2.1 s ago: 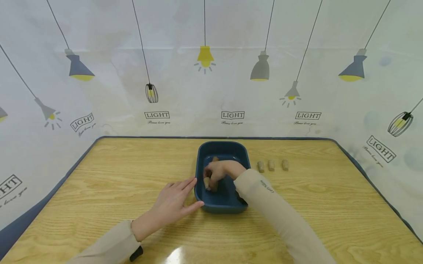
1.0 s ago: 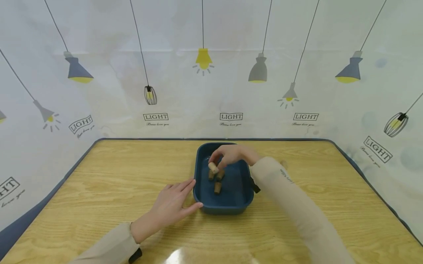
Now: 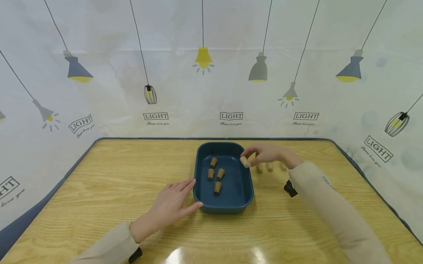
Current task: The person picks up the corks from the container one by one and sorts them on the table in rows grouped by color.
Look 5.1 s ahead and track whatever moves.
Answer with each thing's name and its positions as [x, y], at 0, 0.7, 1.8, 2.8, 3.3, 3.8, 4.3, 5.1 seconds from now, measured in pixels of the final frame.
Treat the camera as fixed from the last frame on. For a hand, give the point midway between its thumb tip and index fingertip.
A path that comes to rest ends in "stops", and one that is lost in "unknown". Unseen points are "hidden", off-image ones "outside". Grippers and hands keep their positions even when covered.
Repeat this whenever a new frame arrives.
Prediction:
light beige cork: [245, 161] [267, 159] [298, 166] stops
right hand: [242, 159] [264, 157] [293, 162] [294, 163] [294, 163] [293, 156] [275, 151] [248, 152]

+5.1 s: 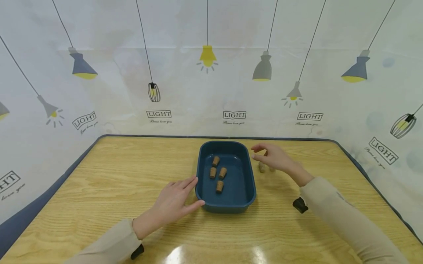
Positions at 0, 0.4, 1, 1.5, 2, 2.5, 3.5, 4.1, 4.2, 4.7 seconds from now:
right hand: [251, 151] [243, 147] [232, 141] [218, 137] [213, 142] [214, 150] [216, 157] [216, 159] [216, 159] [215, 156]

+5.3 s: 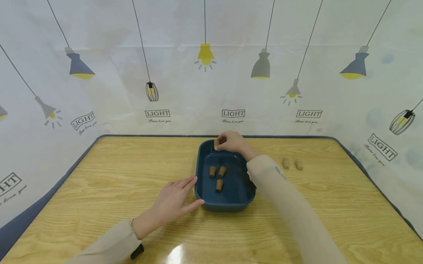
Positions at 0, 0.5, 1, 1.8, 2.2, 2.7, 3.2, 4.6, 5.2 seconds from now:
dark brown cork: [217, 144] [223, 148] [229, 154] [248, 163] [257, 166] [264, 172] [265, 179] stops
right hand: [217, 144] [223, 147] [228, 152] [246, 162] [254, 164] [262, 171] [263, 176] [263, 173] [251, 154]

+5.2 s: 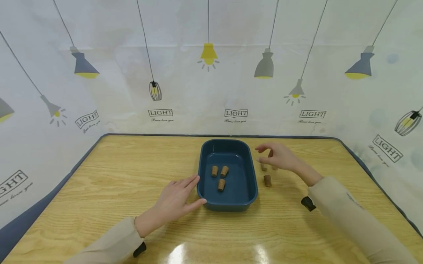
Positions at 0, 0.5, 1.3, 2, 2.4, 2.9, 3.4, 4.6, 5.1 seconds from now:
dark brown cork: [215, 171] [215, 171] [215, 171] [215, 171] [215, 171] [215, 171] [214, 171] [215, 156] [221, 154]
right hand: [254, 154] [237, 145] [214, 141] [211, 153] [211, 159] [215, 166] [215, 169] [215, 155] [221, 154]

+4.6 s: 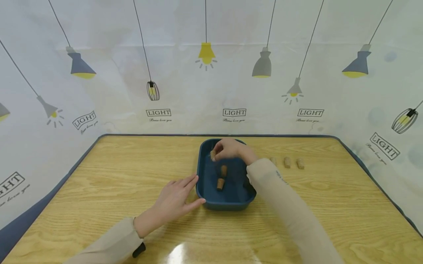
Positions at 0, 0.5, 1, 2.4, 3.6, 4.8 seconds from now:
dark brown cork: [213, 155] [220, 153] [229, 157] [266, 166] [278, 178] [278, 178]
right hand: [214, 155] [220, 153] [229, 158] [264, 165] [275, 175] [274, 162]

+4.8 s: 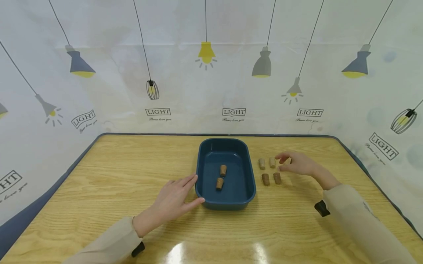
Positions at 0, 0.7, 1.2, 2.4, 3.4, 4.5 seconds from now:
dark brown cork: [223, 170] [223, 170] [223, 170] [223, 170] [223, 170] [219, 158]
right hand: [274, 162] [251, 150] [232, 151] [210, 152] [220, 166] [216, 157]

